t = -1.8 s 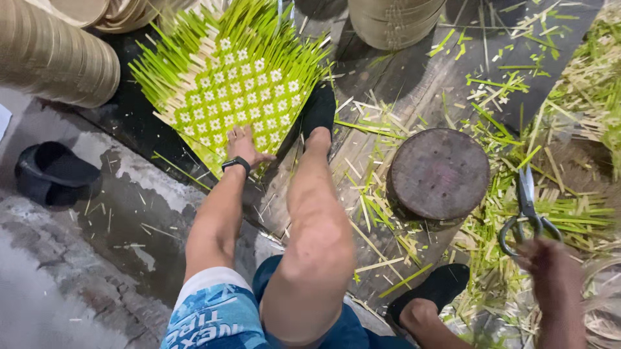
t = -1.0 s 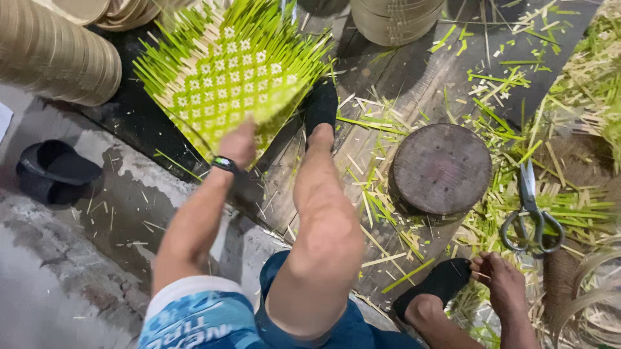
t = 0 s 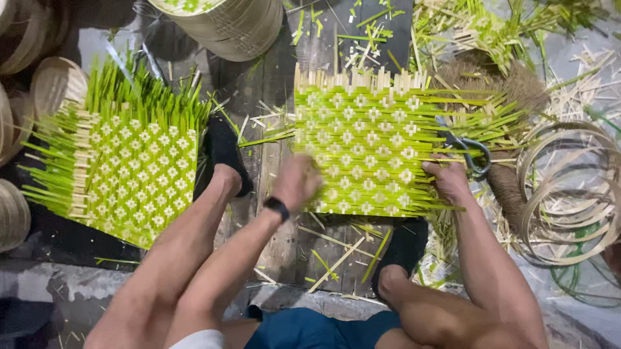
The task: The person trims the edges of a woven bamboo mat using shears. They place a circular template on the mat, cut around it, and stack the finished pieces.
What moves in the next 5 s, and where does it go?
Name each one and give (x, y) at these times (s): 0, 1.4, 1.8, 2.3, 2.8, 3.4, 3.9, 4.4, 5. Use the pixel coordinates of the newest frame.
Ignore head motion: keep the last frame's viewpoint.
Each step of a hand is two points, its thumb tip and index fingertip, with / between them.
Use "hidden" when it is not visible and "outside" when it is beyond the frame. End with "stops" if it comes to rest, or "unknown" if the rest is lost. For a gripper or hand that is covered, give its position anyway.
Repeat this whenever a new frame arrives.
thin bamboo hoop: hidden (586, 205) outside outside (536, 135) (384, 171) (421, 268) (389, 152) (385, 154)
left hand: (315, 178)/(309, 160) (291, 138)/(279, 130) (278, 111)/(257, 98) (303, 108)/(293, 95) (411, 123)/(432, 127) (362, 112)/(335, 138) (352, 89)/(361, 161) (294, 96)/(310, 116) (304, 105)/(293, 129)
right hand: (423, 164)/(427, 155) (532, 226)/(535, 220) outside outside outside (411, 173)/(415, 155) (390, 170)/(371, 161) (516, 111)/(478, 134) (492, 100)/(491, 136)

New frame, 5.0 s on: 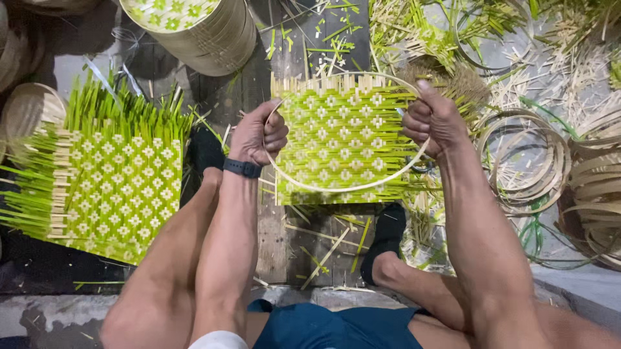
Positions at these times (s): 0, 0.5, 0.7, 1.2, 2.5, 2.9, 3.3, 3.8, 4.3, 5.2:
green and cream woven bamboo mat: (338, 141) (338, 141) (338, 141) (338, 141) (338, 141) (338, 141) (338, 141) (328, 142) (327, 138) (326, 147)
thin bamboo hoop: (349, 132) (330, 142) (330, 144) (333, 145) (338, 139) (336, 139) (331, 141) (330, 135) (327, 134) (328, 142)
left hand: (276, 98)/(269, 120) (284, 137)/(279, 136) (286, 147)/(280, 145) (290, 148)/(284, 148) (328, 101)/(327, 97) (325, 100)/(324, 102) (326, 102)/(325, 98) (328, 98)/(330, 96) (329, 90)/(322, 100) (301, 106)/(301, 110)
right hand: (423, 77)/(429, 105) (373, 136)/(376, 128) (373, 141)/(375, 132) (374, 139)/(376, 132) (310, 184)/(311, 155) (315, 186)/(312, 163) (333, 182)/(317, 159) (337, 132)/(338, 109) (346, 95)/(348, 89) (307, 97)/(318, 102)

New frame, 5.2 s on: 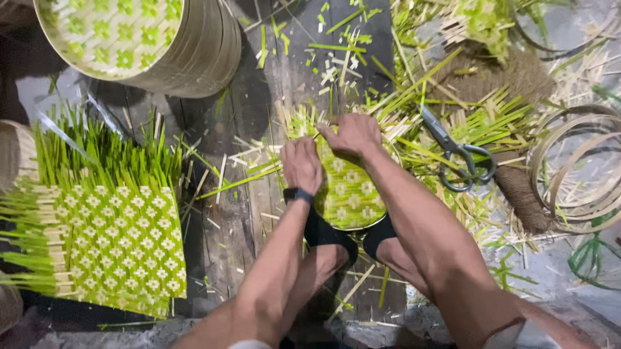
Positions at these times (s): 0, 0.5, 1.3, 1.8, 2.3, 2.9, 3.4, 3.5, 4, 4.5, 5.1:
green and cream woven bamboo mat: (346, 182) (347, 175) (344, 161) (359, 187) (342, 178) (358, 170) (353, 175) (352, 175) (359, 178) stops
round wooden template block: hidden hidden hidden (358, 167) (340, 185) (351, 179) (349, 185) (348, 183) (356, 184) (363, 187) (362, 186)
large metal shears: (454, 150) (454, 150) (454, 150) (454, 150) (454, 150) (459, 153) (483, 192) (487, 219) (445, 216) (432, 197) (438, 187)
thin bamboo hoop: (349, 181) (347, 179) (344, 162) (359, 195) (339, 186) (350, 180) (348, 185) (347, 183) (355, 184) (362, 186) (361, 185)
left hand: (312, 138)/(312, 136) (293, 141)/(293, 145) (275, 158)/(275, 163) (254, 173)/(277, 163) (345, 195)/(320, 157) (372, 218)/(365, 161) (380, 193)/(325, 160) (380, 193)/(332, 161) (388, 204)/(353, 159) (383, 218)/(369, 165) (376, 217)/(376, 163)
right hand: (319, 125)/(333, 122) (373, 120)/(369, 117) (456, 191)/(458, 180) (463, 180)/(443, 177) (489, 184)/(524, 171) (463, 183)/(486, 167) (473, 203)/(489, 195) (467, 223)/(480, 208) (431, 218)/(444, 215) (425, 194)/(435, 183) (433, 190)/(435, 192)

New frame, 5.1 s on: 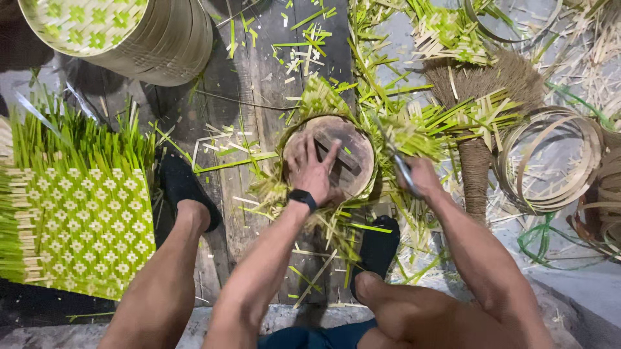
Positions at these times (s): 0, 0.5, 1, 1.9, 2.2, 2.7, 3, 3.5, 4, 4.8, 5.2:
green and cream woven bamboo mat: (330, 157) (332, 160) (329, 164) (323, 164) (323, 164) (323, 167) (323, 166) (322, 164) (326, 166) (325, 171) (326, 173)
round wooden template block: (329, 160) (332, 163) (330, 168) (324, 166) (325, 168) (324, 173) (323, 172) (322, 168) (327, 169) stops
large metal shears: (399, 163) (402, 159) (402, 165) (400, 150) (385, 142) (404, 153) (424, 163) (394, 145) (386, 134) (372, 120) (368, 124)
thin bamboo hoop: (329, 161) (332, 164) (330, 169) (324, 168) (325, 169) (324, 174) (323, 173) (322, 169) (326, 170) stops
left hand: (343, 191)/(340, 138) (356, 178)/(328, 137) (346, 194)/(343, 148) (353, 187)/(322, 143) (354, 183)/(327, 143) (344, 202)/(342, 153) (350, 166)/(292, 156) (350, 157)/(300, 151) (359, 174)/(319, 142) (346, 195)/(327, 147) (334, 201)/(340, 157)
right hand: (397, 169)/(399, 172) (401, 168)/(413, 170) (399, 171)/(408, 171) (402, 164)/(412, 157) (388, 158)/(399, 144) (404, 161)/(405, 163) (420, 178)/(433, 159) (396, 157)/(409, 150) (393, 150)/(404, 132) (390, 144)/(396, 126) (386, 132)/(391, 121)

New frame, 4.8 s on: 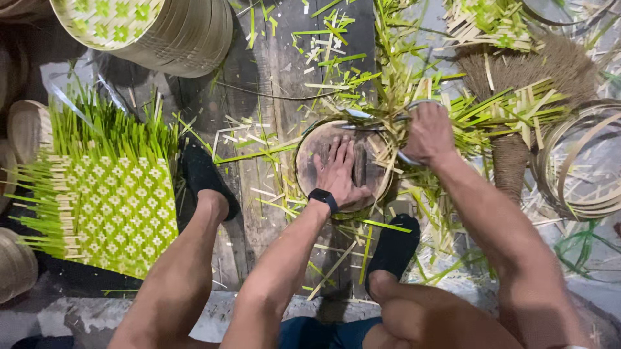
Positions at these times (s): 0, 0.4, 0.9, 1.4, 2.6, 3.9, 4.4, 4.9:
large metal shears: (393, 122) (391, 124) (392, 128) (391, 132) (378, 130) (399, 138) (395, 136) (391, 135)
left hand: (365, 192)/(348, 143) (353, 198)/(361, 153) (366, 187)/(336, 146) (359, 198)/(348, 147) (354, 202)/(358, 154) (366, 195)/(346, 151) (358, 205)/(364, 158) (361, 202)/(346, 147)
right hand: (416, 141)/(423, 121) (412, 127)/(418, 115) (414, 127)/(416, 125) (417, 130)/(423, 128) (424, 137)/(420, 119) (423, 146)/(431, 136) (407, 147)/(428, 131) (409, 146)/(424, 127)

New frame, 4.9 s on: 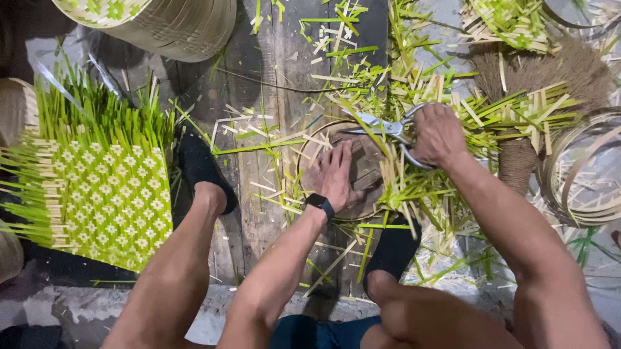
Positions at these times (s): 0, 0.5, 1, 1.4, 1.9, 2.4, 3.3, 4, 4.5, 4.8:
green and cream woven bamboo mat: (344, 170) (343, 171) hidden hidden hidden hidden hidden hidden (331, 140) (271, 131)
round wooden template block: (344, 171) (343, 172) (332, 147) (332, 154) (341, 161) (344, 168) (342, 159) (340, 152) (364, 160) (367, 176)
large metal shears: (393, 129) (390, 130) (513, 182) (497, 92) (426, 124) (425, 129) stops
thin bamboo hoop: (344, 172) (343, 173) (332, 148) (332, 155) (341, 162) (344, 169) (342, 160) (340, 153) (330, 142) (271, 132)
left hand: (360, 197)/(347, 141) (347, 202)/(359, 147) (358, 158)/(300, 129) (357, 165)/(300, 137) (343, 121)/(325, 95) (353, 119)/(343, 113) (297, 157)/(291, 157) (323, 187)/(315, 189) (292, 159)/(283, 140) (215, 150)/(228, 148)
right hand: (411, 141)/(427, 122) (404, 136)/(416, 123) (498, 191)/(504, 188) (521, 59)/(533, 60) (427, 146)/(444, 134) (382, 154)/(389, 157) (391, 168)/(393, 164) (375, 169)/(408, 147) (367, 173)/(363, 161) (388, 188)/(376, 177)

